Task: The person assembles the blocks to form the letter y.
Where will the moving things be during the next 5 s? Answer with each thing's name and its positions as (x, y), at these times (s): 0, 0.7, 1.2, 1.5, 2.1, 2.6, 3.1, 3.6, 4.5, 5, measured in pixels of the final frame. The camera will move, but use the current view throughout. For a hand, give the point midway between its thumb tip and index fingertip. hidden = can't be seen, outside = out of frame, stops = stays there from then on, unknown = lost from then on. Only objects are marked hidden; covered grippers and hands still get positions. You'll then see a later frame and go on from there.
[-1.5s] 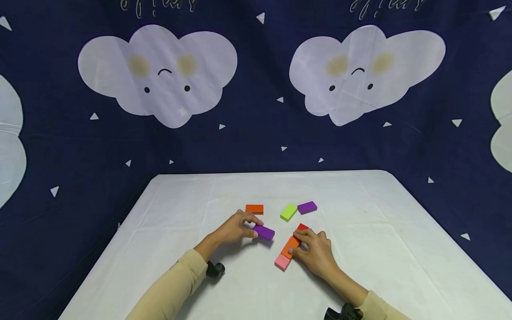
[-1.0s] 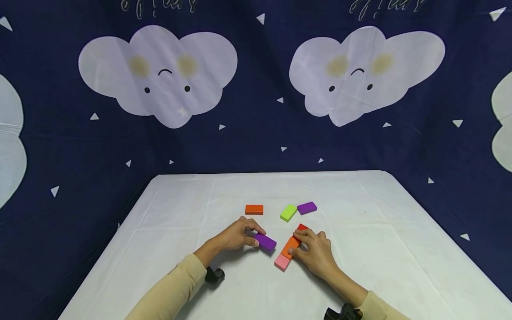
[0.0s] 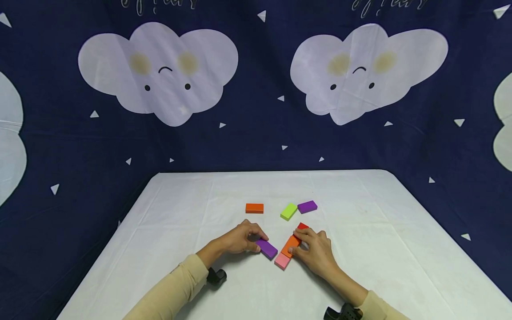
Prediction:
left hand: (264, 247) (263, 238) (263, 240) (264, 242) (267, 242) (267, 242) (267, 242) (263, 231) (256, 206) (255, 206)

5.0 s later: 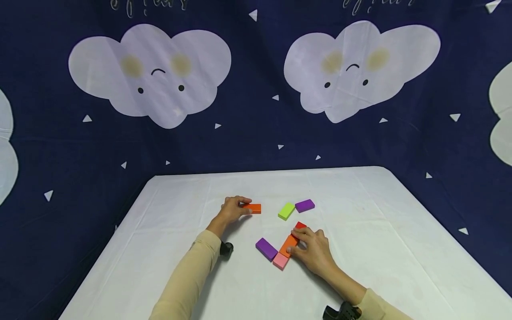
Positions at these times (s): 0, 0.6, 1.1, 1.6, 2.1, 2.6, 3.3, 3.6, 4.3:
orange rectangular block: (252, 209) (253, 209) (251, 209) (248, 212) (250, 223) (249, 233) stops
left hand: (252, 206) (250, 209) (249, 209) (245, 212) (246, 222) (247, 230) stops

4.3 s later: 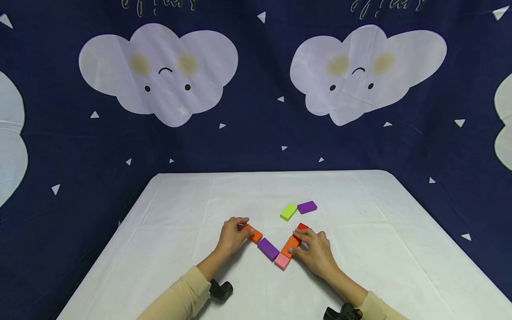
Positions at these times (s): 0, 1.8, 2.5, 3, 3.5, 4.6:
left hand: (251, 226) (255, 227) (256, 227) (256, 227) (256, 225) (284, 209)

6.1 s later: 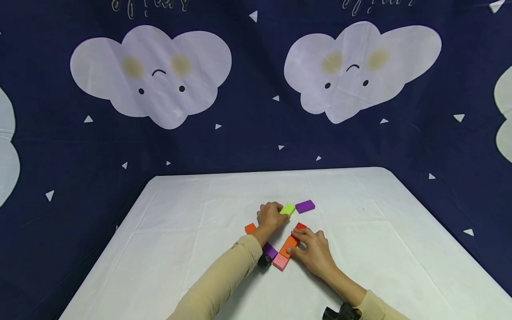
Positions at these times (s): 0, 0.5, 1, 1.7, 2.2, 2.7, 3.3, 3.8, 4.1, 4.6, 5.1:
lime green rectangular block: (287, 211) (287, 211) (283, 205) (271, 218) (266, 247) (267, 270) (267, 275) stops
left hand: (287, 213) (285, 213) (282, 208) (270, 222) (264, 253) (265, 275) (266, 282) (267, 284) (267, 282) stops

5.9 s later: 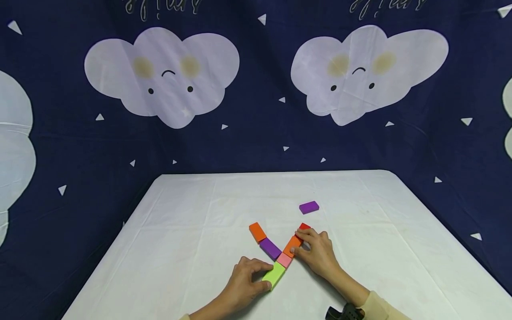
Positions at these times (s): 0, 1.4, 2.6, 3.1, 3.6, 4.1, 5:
left hand: (274, 278) (270, 264) (297, 210) (305, 206) stops

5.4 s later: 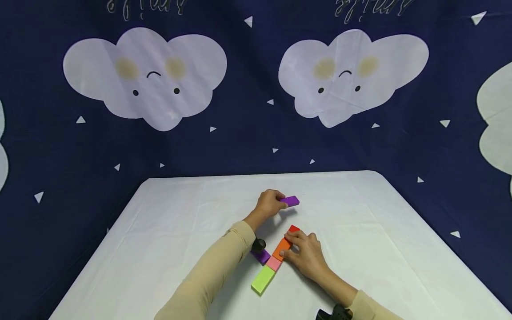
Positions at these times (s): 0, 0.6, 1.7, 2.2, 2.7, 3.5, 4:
purple rectangular block: (290, 202) (264, 217) (238, 282) (236, 297) stops
left hand: (286, 202) (262, 218) (234, 285) (232, 302) (234, 307) (235, 293) (235, 294)

